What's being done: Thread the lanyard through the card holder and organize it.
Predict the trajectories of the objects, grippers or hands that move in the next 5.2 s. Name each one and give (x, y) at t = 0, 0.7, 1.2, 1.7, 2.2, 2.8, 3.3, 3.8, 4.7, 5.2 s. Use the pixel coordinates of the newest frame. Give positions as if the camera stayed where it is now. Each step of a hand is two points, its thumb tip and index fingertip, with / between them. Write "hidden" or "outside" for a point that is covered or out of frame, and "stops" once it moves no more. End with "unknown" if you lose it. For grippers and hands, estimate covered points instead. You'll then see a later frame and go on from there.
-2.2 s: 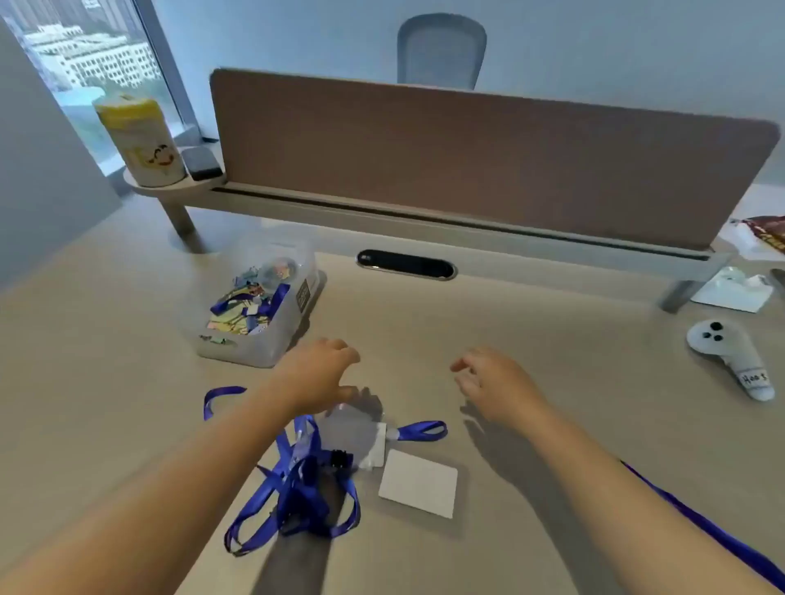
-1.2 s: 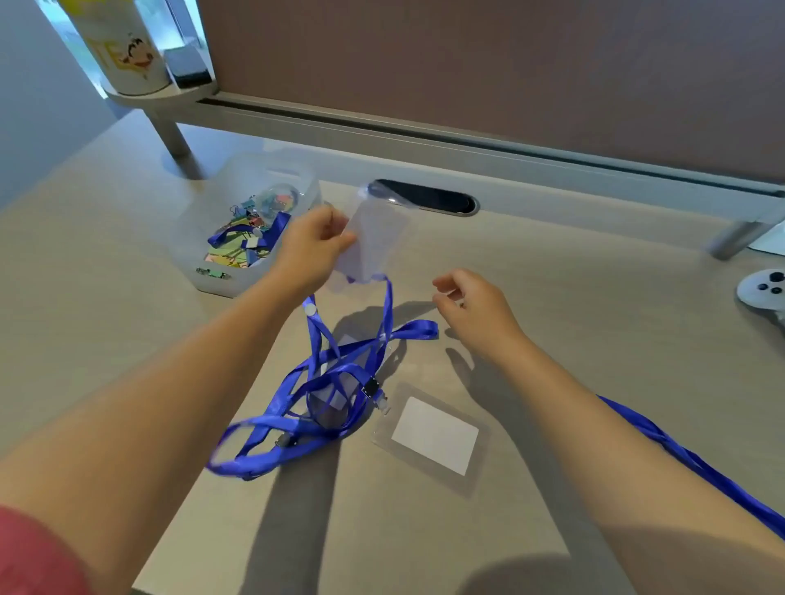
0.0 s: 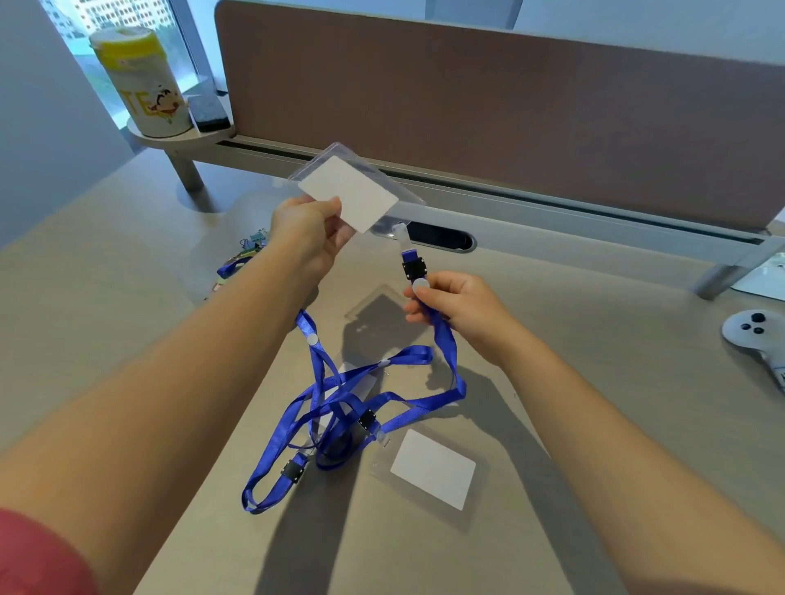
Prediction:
clear card holder with white card: (352, 191) (394, 282) (408, 321) (407, 301) (393, 288) (390, 305) (398, 317) (420, 306) (400, 214) (341, 310)
blue lanyard: (450, 362) (462, 359) (468, 351) (452, 330) (450, 348) (446, 363) (446, 351) (446, 344) (461, 330) (404, 343)
left hand: (338, 200)/(339, 194) (357, 272)/(332, 269) (419, 290)/(426, 258) (413, 270)/(413, 266) (388, 247)/(400, 226) (371, 311)/(374, 289) (411, 237)/(411, 237) (410, 230)/(417, 242) (382, 225)/(371, 232) (336, 265)/(338, 280)
right hand: (411, 283)/(396, 292) (433, 269)/(413, 266) (436, 258)/(431, 261) (447, 272)/(432, 267) (414, 257)/(408, 265) (410, 270)/(401, 297) (418, 255)/(410, 273) (427, 237)/(415, 246) (432, 238)/(427, 258) (416, 277)/(403, 272)

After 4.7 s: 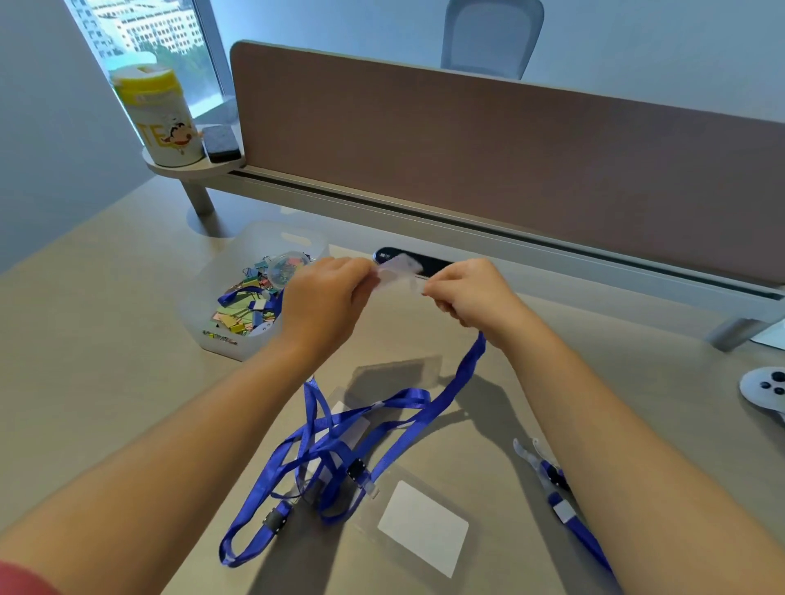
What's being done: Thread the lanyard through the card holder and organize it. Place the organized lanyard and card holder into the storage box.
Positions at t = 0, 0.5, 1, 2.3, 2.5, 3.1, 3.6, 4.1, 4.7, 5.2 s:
clear card holder with white card: (395, 267) (335, 354) (311, 404) (260, 363) (202, 355) (125, 342) (263, 372) (422, 483) (448, 480) (439, 492)
blue lanyard: (456, 383) (400, 387) (399, 389) (387, 332) (309, 282) (269, 286) stops
left hand: (378, 274)/(368, 278) (332, 307)/(333, 323) (304, 366)/(308, 374) (252, 320)/(256, 332) (190, 308)/(186, 328) (104, 299)/(109, 316) (239, 370)/(259, 350) (409, 476)/(431, 448) (437, 470)/(447, 449) (430, 459)/(442, 452)
right hand: (430, 287)/(424, 306) (413, 323)/(400, 316) (401, 405)/(402, 356) (390, 310)/(388, 319) (330, 267)/(313, 278) (263, 286)/(266, 264) (377, 400)/(383, 371) (566, 553)/(558, 587) (552, 524)/(553, 568) (532, 483)/(519, 489)

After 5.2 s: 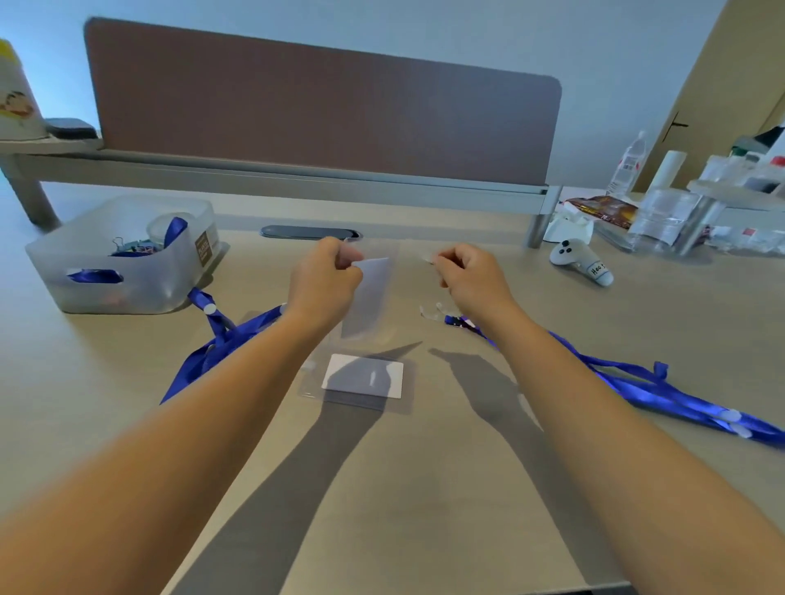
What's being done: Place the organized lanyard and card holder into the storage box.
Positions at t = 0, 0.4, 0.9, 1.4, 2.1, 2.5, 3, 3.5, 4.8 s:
clear card holder with white card: (368, 297) (363, 267) (351, 276) (345, 276) (336, 276) (328, 273) (320, 280) hidden (275, 162)
blue lanyard with black buckle: (601, 374) (468, 343) (453, 343) (424, 342) (408, 333) (408, 331) (404, 330) (397, 331) (385, 303)
left hand: (353, 263)/(361, 258) (344, 231)/(354, 211) (345, 233)/(352, 206) (335, 243)/(359, 196) (343, 232)/(360, 229) (337, 238)/(338, 237) (333, 235)/(335, 235) (326, 255)/(323, 255) (298, 165)/(301, 173)
right hand: (433, 257)/(427, 268) (395, 202)/(395, 220) (377, 216)/(375, 237) (373, 214)/(357, 236) (347, 234)/(341, 244) (340, 250)/(330, 257) (335, 245)/(326, 251) (338, 260)/(325, 273) (374, 212)/(363, 228)

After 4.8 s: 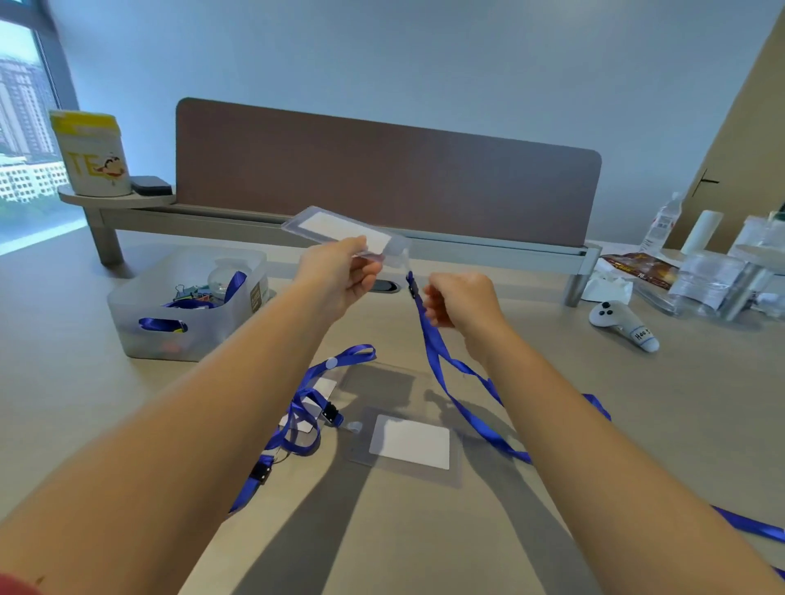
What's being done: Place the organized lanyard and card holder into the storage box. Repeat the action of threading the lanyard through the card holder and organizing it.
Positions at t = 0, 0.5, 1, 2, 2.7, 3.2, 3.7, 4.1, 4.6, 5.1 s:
clear card holder with white card: (343, 233) (311, 242) (309, 274) (344, 315) stops
blue lanyard with black buckle: (460, 386) (492, 281) (482, 262) (474, 317) (488, 362) stops
clear card holder with white card: (411, 442) (411, 442) (411, 442) (411, 442) (408, 442) (414, 371) (423, 304) (393, 326) (372, 307) (312, 287)
blue lanyard with black buckle: (304, 417) (304, 417) (304, 417) (304, 417) (302, 415) (302, 412) (300, 413) (323, 439) (332, 450) (351, 430)
left hand: (365, 237)/(369, 246) (328, 247)/(335, 256) (325, 276)/(329, 283) (340, 309)/(327, 316) (308, 389)/(305, 378) (326, 374)/(326, 334) (364, 350)/(372, 351) (356, 345)/(351, 346) (348, 318)/(355, 320) (331, 323)/(337, 318)
right hand: (431, 281)/(422, 297) (478, 258)/(454, 264) (530, 256)/(526, 254) (504, 318)/(503, 313) (393, 465)/(415, 429) (440, 340)/(415, 339) (453, 288)/(450, 286) (414, 299)/(410, 307) (389, 297)/(391, 277) (344, 343)/(350, 351)

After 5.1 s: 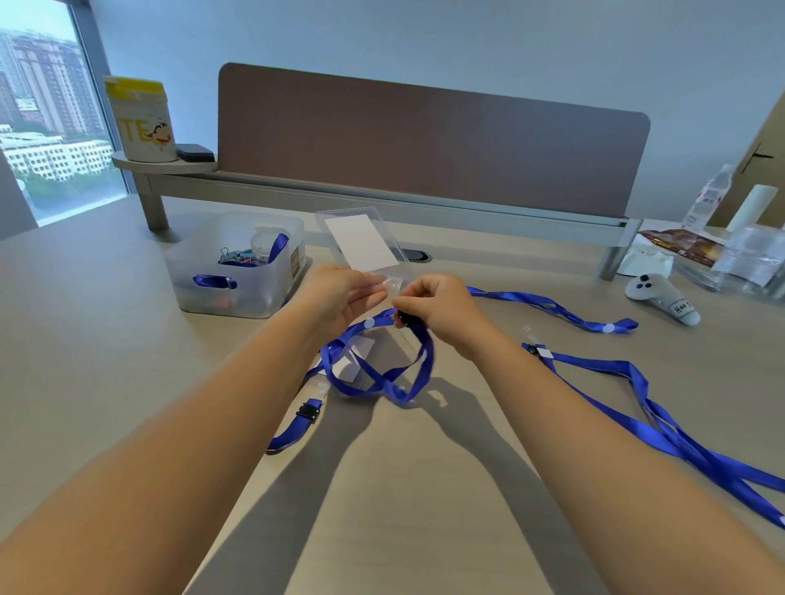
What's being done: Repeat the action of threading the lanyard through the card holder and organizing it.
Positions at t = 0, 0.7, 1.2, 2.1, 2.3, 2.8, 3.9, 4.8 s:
clear card holder with white card: (361, 242) (379, 306) (387, 324) (374, 292) (367, 284) (367, 232) (282, 299) (108, 237)
blue lanyard with black buckle: (395, 378) (420, 373) (421, 372) (405, 368) (405, 365) (426, 347) (364, 337) (232, 201)
left hand: (377, 277)/(381, 275) (393, 267)/(395, 247) (384, 274)/(375, 280) (385, 259)/(375, 228) (365, 262)/(371, 253) (343, 235)/(339, 242) (265, 272)/(268, 272) (60, 206)/(77, 213)
right hand: (389, 297)/(396, 303) (403, 281)/(390, 295) (397, 272)/(387, 283) (388, 244)/(385, 259) (393, 248)/(389, 258) (400, 257)/(403, 273) (376, 342)/(372, 337) (250, 172)/(250, 167)

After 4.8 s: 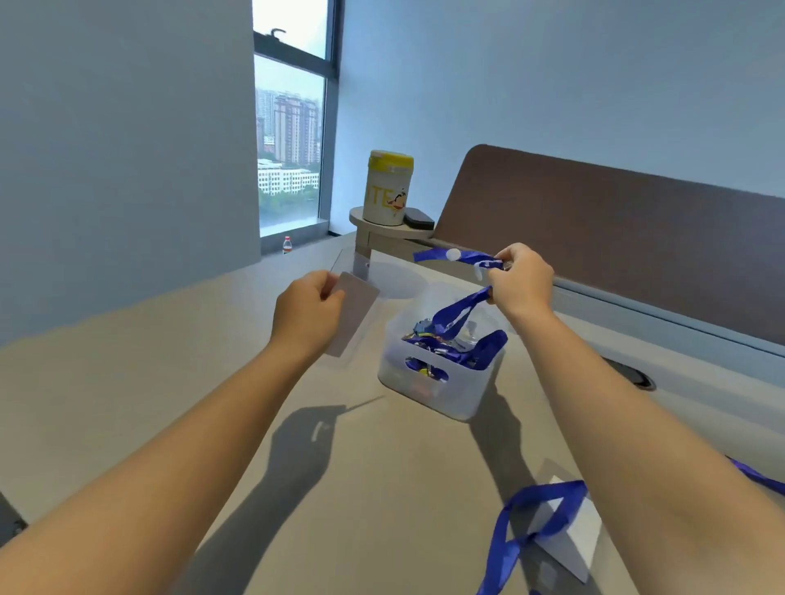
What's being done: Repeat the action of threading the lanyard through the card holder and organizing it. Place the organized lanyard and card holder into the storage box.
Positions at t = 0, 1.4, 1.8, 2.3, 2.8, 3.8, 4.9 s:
clear card holder with white card: (351, 309) outside outside outside outside (784, 523) (783, 530)
blue lanyard with black buckle: (466, 292) (483, 346) stops
left hand: (334, 283)/(341, 288) outside (770, 497)/(777, 479) outside outside outside outside
right hand: (495, 266)/(492, 259) outside outside outside outside outside outside/(768, 470)

